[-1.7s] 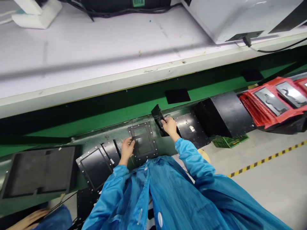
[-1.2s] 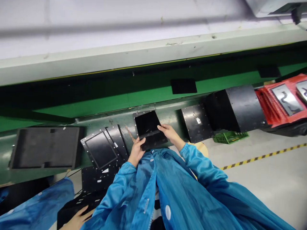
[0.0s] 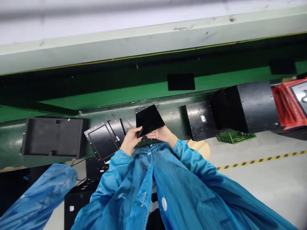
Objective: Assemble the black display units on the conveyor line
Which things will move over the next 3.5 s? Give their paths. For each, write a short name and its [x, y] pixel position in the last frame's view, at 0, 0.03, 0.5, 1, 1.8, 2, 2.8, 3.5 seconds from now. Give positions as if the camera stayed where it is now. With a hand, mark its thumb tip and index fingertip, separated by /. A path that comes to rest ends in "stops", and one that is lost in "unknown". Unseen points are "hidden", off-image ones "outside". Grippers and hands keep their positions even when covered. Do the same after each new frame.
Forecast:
glossy black display panel: [149, 121] [149, 121] [142, 120] [149, 124] [149, 122] [149, 123] [150, 127] [151, 128]
right hand: [157, 121]/[148, 128] [157, 119]/[147, 126] [158, 108]/[154, 112] unknown

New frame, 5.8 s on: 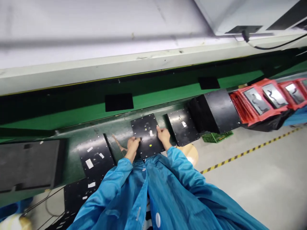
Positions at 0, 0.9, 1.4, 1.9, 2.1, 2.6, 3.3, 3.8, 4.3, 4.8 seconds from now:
black slotted fixture frame: [148, 138] [187, 128] hidden hidden hidden hidden hidden hidden hidden hidden
black fixture cover plate: [147, 135] [187, 126] stops
black fixture cover plate with white labels: [96, 157] [96, 157] [95, 153] [111, 144] [113, 146] [100, 144] [92, 148] [86, 151] stops
black slotted fixture frame: hidden hidden [90, 158] [104, 152] [105, 146] [95, 144] [106, 149] [137, 132] [132, 132] [120, 129]
glossy black display panel: [119, 102] [119, 102] [119, 102] [119, 102] [119, 102] [119, 102] [119, 102] [89, 107] [82, 108] [117, 142]
right hand: [157, 128]/[158, 132] [196, 134]/[191, 133] [143, 137]/[144, 135] [111, 144]/[119, 144] [115, 149]/[120, 145] [97, 151]/[106, 144] [110, 137]/[113, 135] [147, 126]/[148, 126] [142, 126]/[144, 124] [128, 138]/[121, 124]

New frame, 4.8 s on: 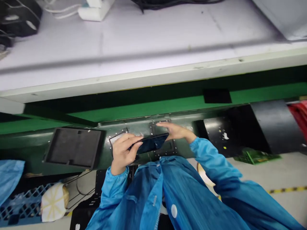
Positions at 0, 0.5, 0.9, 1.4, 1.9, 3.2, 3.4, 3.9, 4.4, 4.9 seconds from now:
glossy black display panel: [150, 143] [163, 146] [164, 137] [162, 134] [175, 127] [168, 149] [168, 145] [163, 140] stops
left hand: [139, 142]/[142, 139] [157, 137]/[155, 133] [146, 128]/[147, 127] [174, 151]/[167, 138] [177, 144]/[175, 133] [165, 152]/[165, 148] [165, 153]/[163, 151] [162, 145]/[160, 146] [157, 151]/[155, 150] [158, 153]/[154, 154]
right hand: [163, 142]/[157, 127] [175, 132]/[166, 139] [175, 126]/[168, 131] [173, 133]/[165, 135] [169, 137]/[163, 142] [170, 145]/[166, 144] [161, 141]/[156, 138] unknown

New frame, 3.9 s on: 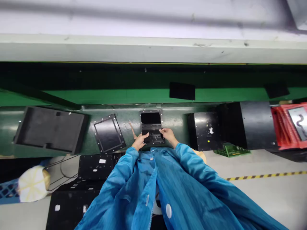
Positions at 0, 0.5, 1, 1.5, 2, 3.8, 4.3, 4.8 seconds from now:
black fixture cover plate with white labels: [109, 134] [109, 134] [109, 134] [109, 134] [109, 134] [135, 129] [151, 129] [171, 128]
black slotted fixture frame: [152, 127] [152, 127] [152, 127] [152, 127] [152, 127] [152, 127] [152, 131] [171, 130]
glossy black display panel: [152, 128] [153, 128] [153, 127] [153, 128] [153, 127] [151, 121] hidden hidden
left hand: [151, 133]/[149, 134] [145, 139]/[143, 138] [146, 141]/[142, 142] [146, 141]/[142, 141] [145, 117]/[141, 114] [129, 132]/[128, 134] [142, 130]/[142, 128] [162, 131]/[161, 130]

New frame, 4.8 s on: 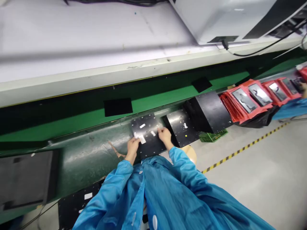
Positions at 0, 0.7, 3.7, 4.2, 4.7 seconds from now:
black fixture cover plate with white labels: [148, 135] hidden [182, 127] stops
glossy black display panel: [118, 107] [118, 107] [118, 107] [80, 115] [115, 109]
black fixture cover plate with white labels: hidden hidden [94, 167] [97, 164] [99, 161]
black slotted fixture frame: hidden hidden [93, 170] [95, 166] [97, 163]
stack of black fixtures: hidden hidden [62, 187] [66, 178] [71, 170]
left hand: [141, 140]/[141, 138] [123, 150]/[126, 149] [96, 184]/[103, 175] unknown
right hand: [158, 129]/[159, 132] [138, 135]/[139, 132] [92, 150]/[97, 147] [89, 118]/[90, 105] [116, 103]/[123, 108]

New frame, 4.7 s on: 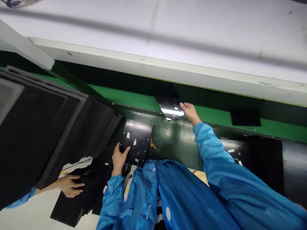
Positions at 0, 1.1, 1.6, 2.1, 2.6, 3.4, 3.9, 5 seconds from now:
glossy black display panel: [170, 107] [195, 134] [195, 134] [195, 134] [195, 134] [195, 134] [197, 134] [226, 167]
black fixture cover plate with white labels: [136, 142] [139, 145] [129, 151] [128, 149] [118, 151] [127, 142] stops
black slotted fixture frame: [136, 144] [144, 150] [131, 153] [131, 152] [129, 161] [176, 149] [169, 150] [186, 155]
left hand: [127, 148]/[118, 143] [143, 148]/[134, 139] [128, 154]/[130, 147] [125, 156]/[128, 151] [107, 154]/[110, 151] [134, 140]/[134, 137] [164, 154]/[162, 146] [214, 168]/[214, 155]
right hand: [178, 105]/[180, 111] [152, 141]/[146, 141] [126, 147]/[134, 142] [125, 149]/[134, 144] [125, 151]/[130, 143] [188, 140]/[184, 142] [191, 139]/[199, 140] unknown

